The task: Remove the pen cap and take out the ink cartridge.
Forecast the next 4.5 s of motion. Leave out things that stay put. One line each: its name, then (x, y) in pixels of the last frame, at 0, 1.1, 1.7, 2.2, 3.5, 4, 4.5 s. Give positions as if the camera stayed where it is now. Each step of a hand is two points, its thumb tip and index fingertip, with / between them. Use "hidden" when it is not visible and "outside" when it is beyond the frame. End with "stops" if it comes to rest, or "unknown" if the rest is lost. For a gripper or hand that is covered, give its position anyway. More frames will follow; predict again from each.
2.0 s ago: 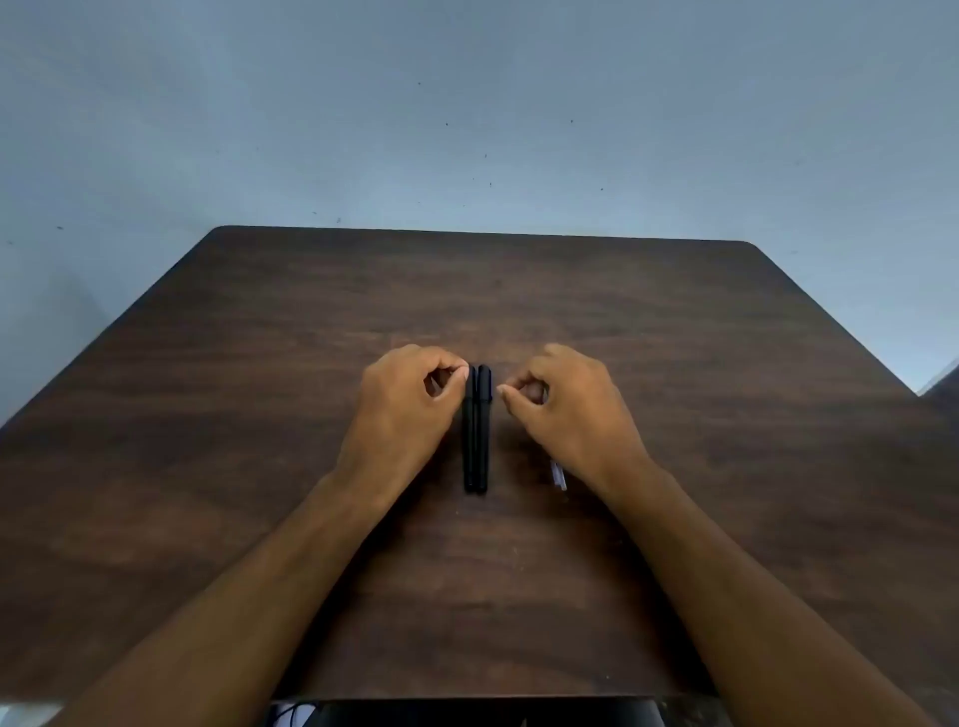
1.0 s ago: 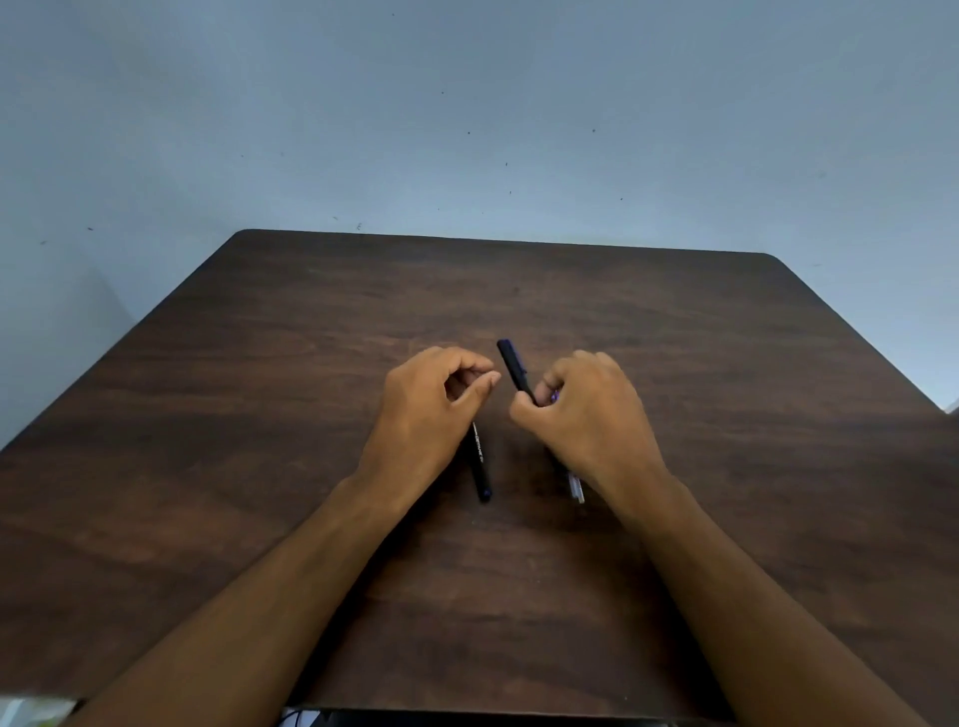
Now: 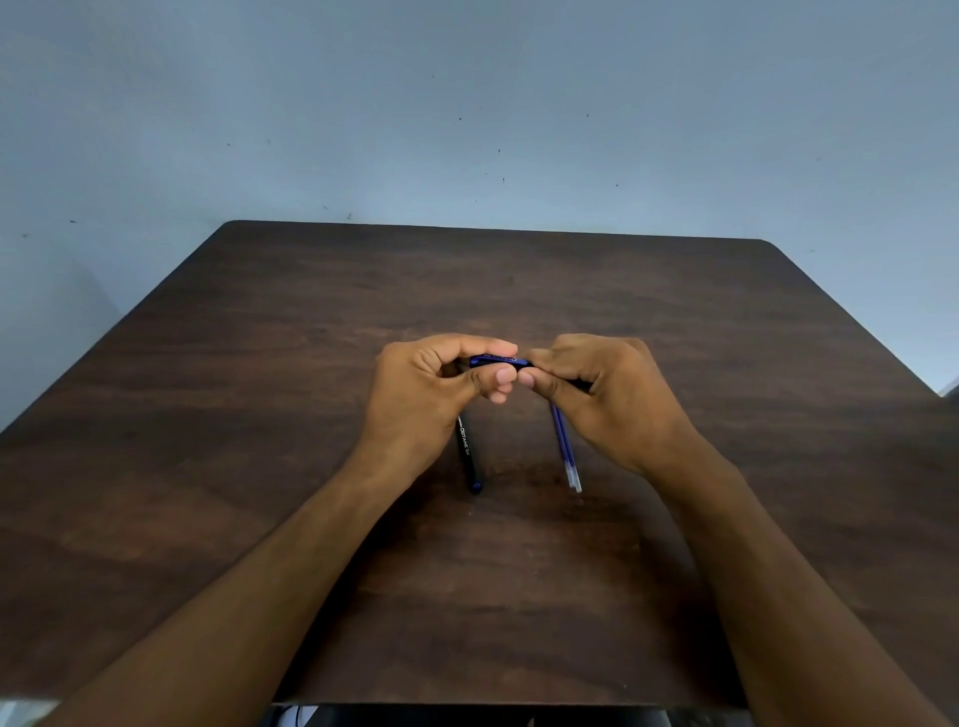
black pen barrel: (578, 384) (571, 379) (592, 369) (614, 364) (574, 385) (566, 389) (567, 378)
black pen cap with blue clip: (498, 363) (490, 357) (476, 348) (497, 388) (504, 397) stops
black pen grip section with blue tip: hidden hidden (525, 357) (550, 341) (511, 375) (506, 375) (498, 366)
left hand: (511, 368)/(506, 342) (502, 363)/(500, 333) (486, 352)/(489, 329) (515, 398)/(502, 371) (509, 379)/(513, 359) (502, 364)/(496, 375) (502, 375)/(502, 356)
right hand: (520, 370)/(517, 378) (511, 376)/(503, 354) (553, 365)/(539, 345) (577, 353)/(565, 336) (532, 386)/(518, 360) (529, 378)/(516, 374) (531, 372)/(526, 376)

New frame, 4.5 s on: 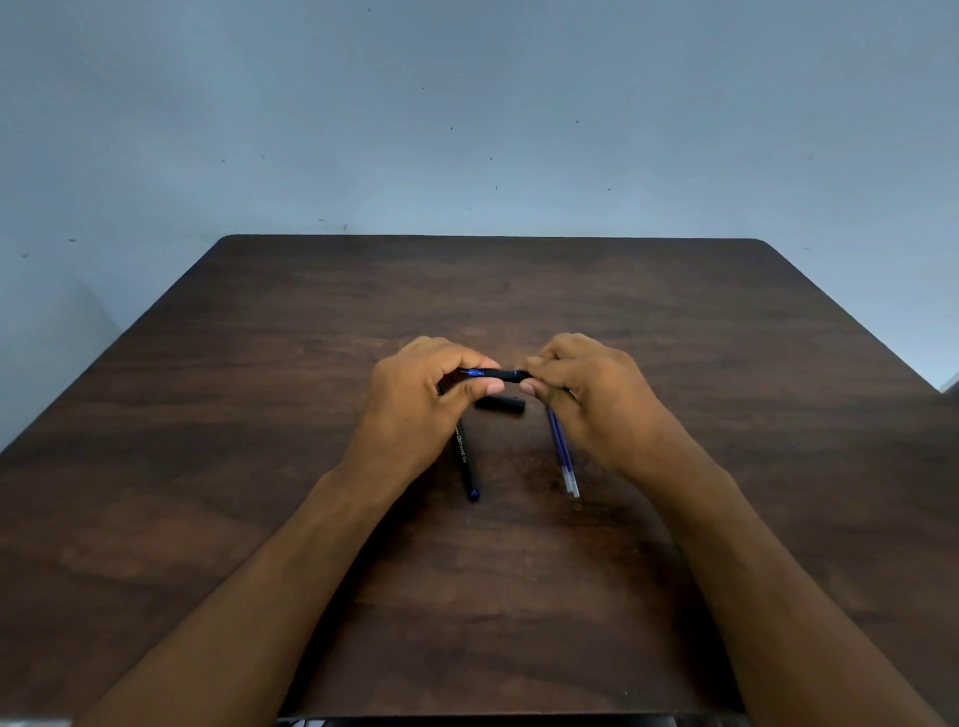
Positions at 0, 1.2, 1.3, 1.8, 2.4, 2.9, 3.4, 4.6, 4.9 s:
black pen grip section with blue tip: (493, 373) (490, 353) (487, 353) stops
left hand: (497, 382)/(497, 363) (498, 362)/(505, 343) (498, 358)/(499, 351) (495, 352)/(494, 347) (491, 353)/(492, 352) (491, 354)/(490, 342) (493, 354)/(493, 345) (495, 353)/(494, 333) (486, 351)/(494, 333)
right hand: (526, 378)/(521, 382) (524, 371)/(510, 354) stops

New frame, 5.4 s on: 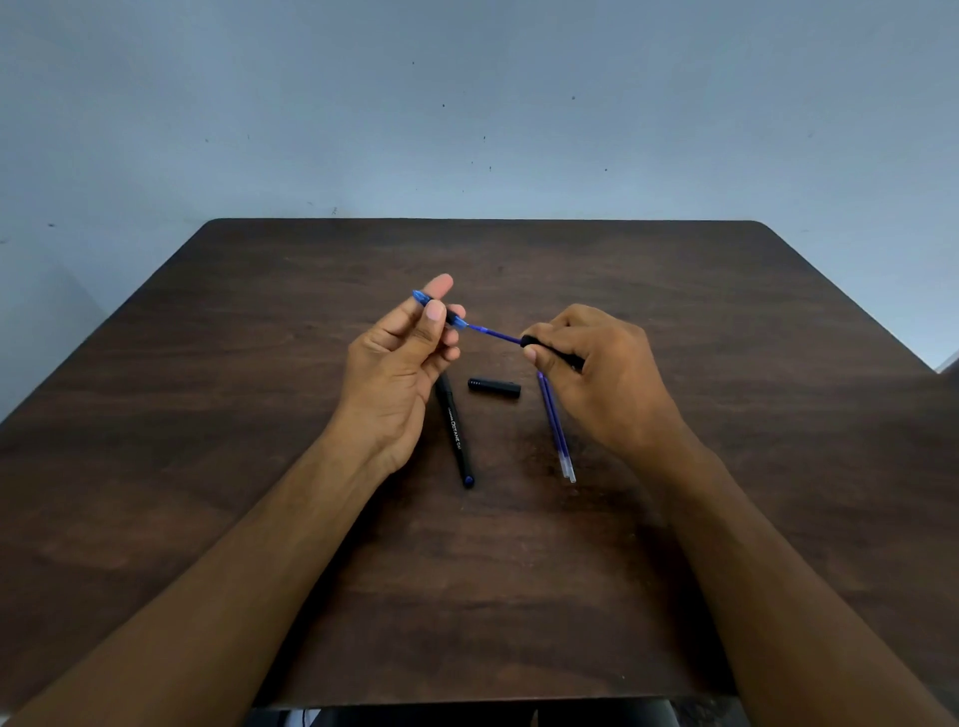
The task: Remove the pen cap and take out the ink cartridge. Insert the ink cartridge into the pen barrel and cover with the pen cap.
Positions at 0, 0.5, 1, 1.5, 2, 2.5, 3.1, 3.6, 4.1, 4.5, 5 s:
black pen barrel: (569, 358) (574, 357) (582, 350) (583, 349) (573, 357) (553, 365) (554, 365) (553, 365) (556, 364) (574, 340) (516, 370)
black pen grip section with blue tip: (441, 310) (455, 314) (478, 348) (503, 406) stops
blue ink cartridge: (508, 339) (515, 342) (523, 330) (524, 328) (512, 334) (500, 335) (398, 376) (360, 431) (359, 432) (360, 395) (360, 395)
left hand: (442, 312)/(448, 286) (455, 320)/(461, 296) (488, 347)/(467, 316) (517, 416)/(520, 378) (507, 375)/(504, 352) (463, 317)/(464, 312) (400, 328)/(396, 341) (385, 386)/(349, 387) (389, 391)/(347, 385) (465, 341)/(455, 333) (503, 340)/(520, 331)
right hand: (531, 345)/(521, 333) (527, 341)/(520, 325) (539, 330)/(531, 314) (541, 327)/(533, 314) (528, 334)/(523, 321) (515, 347)/(507, 322) (513, 348)/(504, 326) (513, 350)/(507, 328) (514, 346)/(506, 324) (543, 310)/(536, 286) (540, 312)/(541, 303)

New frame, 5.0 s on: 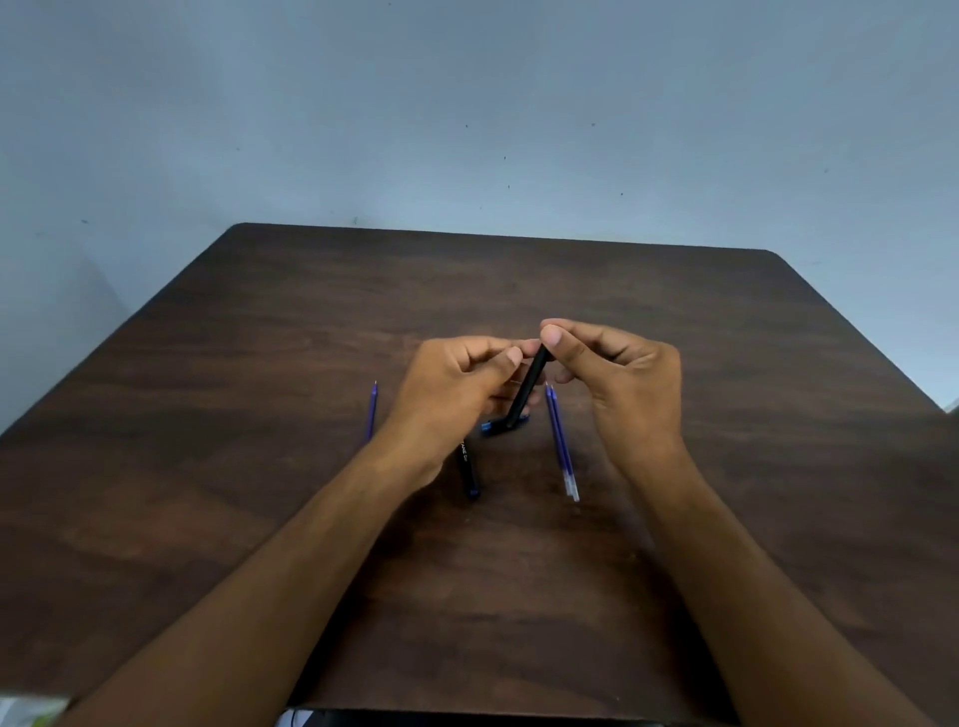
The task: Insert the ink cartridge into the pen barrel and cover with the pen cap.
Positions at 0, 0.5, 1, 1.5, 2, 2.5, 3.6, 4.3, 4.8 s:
black pen barrel: (526, 387) (512, 383) (497, 380) (494, 385) (492, 388) (489, 381) (488, 376) (474, 371) (444, 357)
blue ink cartridge: (563, 441) (563, 441) (563, 441) (565, 441) (564, 435) (614, 341) (536, 360) (526, 358) (494, 346)
left hand: (515, 357)/(531, 349) (522, 390)/(522, 362) (506, 383)/(504, 358) (507, 389)/(503, 365) (505, 391)/(503, 369) (501, 386)/(499, 363) (497, 379)/(499, 356) (483, 375)/(487, 352) (451, 359)/(459, 341)
right hand: (553, 332)/(553, 323) (568, 349)/(574, 377) (551, 408)/(576, 425) (541, 417)/(578, 427) (548, 407)/(579, 426) (621, 338)/(618, 347) (537, 357)/(534, 372) (560, 342)/(557, 352) (498, 421)/(488, 399)

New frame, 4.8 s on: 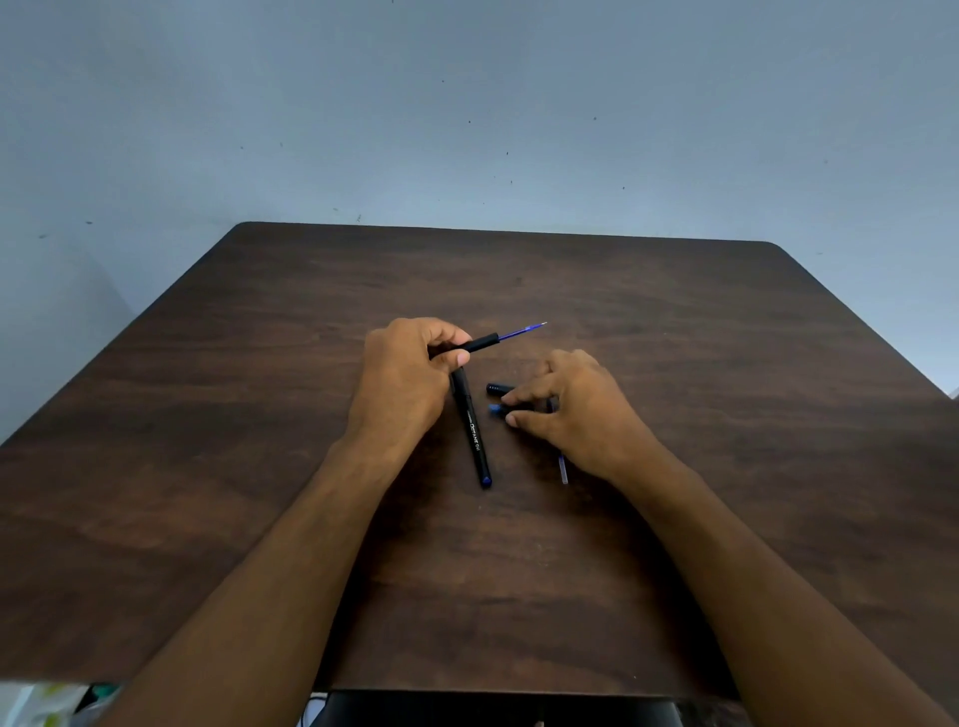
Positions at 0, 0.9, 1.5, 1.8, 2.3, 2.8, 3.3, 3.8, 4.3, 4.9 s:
black pen barrel: (454, 349) (461, 353) (471, 356) stops
black pen grip section with blue tip: (512, 412) (592, 335) (561, 351) (556, 357) (559, 354) (561, 356) (550, 347) stops
blue ink cartridge: (505, 336) (515, 345) (523, 352) hidden hidden hidden hidden hidden hidden hidden
left hand: (461, 351)/(468, 333) (469, 354)/(478, 336) (475, 361)/(487, 342) (482, 365)/(496, 346) (486, 364)/(498, 344) (488, 363)/(498, 340) (479, 357)/(492, 336) stops
right hand: (508, 411)/(497, 390) (583, 336)/(576, 325) (556, 358)/(547, 342) (548, 362)/(540, 346) (548, 356)/(541, 342) (543, 340)/(541, 365) (560, 338)/(558, 344) (554, 336)/(557, 344) (555, 323)/(557, 346) (554, 334)/(556, 358)

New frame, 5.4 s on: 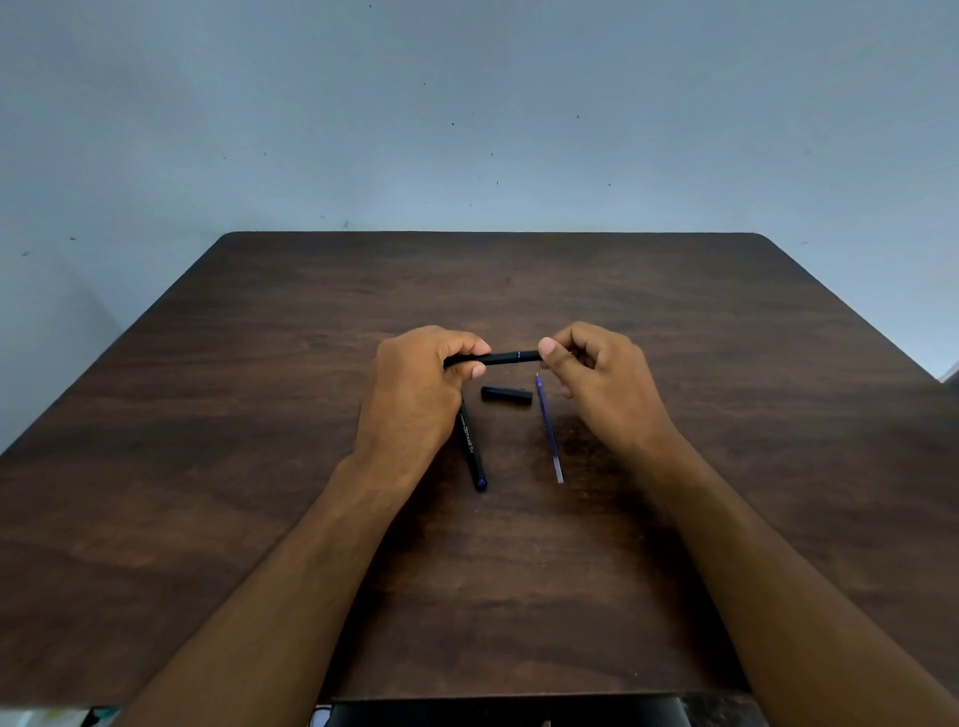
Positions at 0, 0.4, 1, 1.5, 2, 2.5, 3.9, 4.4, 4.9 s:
black pen barrel: (470, 360) (474, 361) (456, 348) (442, 345) (432, 343) (440, 353) (468, 360) (469, 361) (482, 359)
black pen cap with blue clip: (506, 394) (506, 394) (506, 394) (504, 393) (522, 353) (554, 332) (540, 337) (542, 336) (543, 315)
black pen grip section with blue tip: (541, 355) (544, 351) (525, 338) (508, 326) (498, 320) (505, 331) hidden hidden hidden
left hand: (476, 361)/(484, 341) (478, 360)/(489, 335) (462, 352)/(471, 330) (446, 347)/(453, 325) (440, 344)/(449, 326) (447, 355)/(454, 332) (471, 364)/(479, 338) (474, 365)/(482, 339) (504, 363)/(499, 332)
right hand: (544, 338)/(548, 366) (546, 332)/(549, 365) (533, 330)/(538, 357) (499, 393)/(496, 366) (525, 353)/(518, 348) (558, 331)/(565, 305) (545, 340)/(540, 321) (542, 340)/(537, 326) (532, 338)/(531, 341)

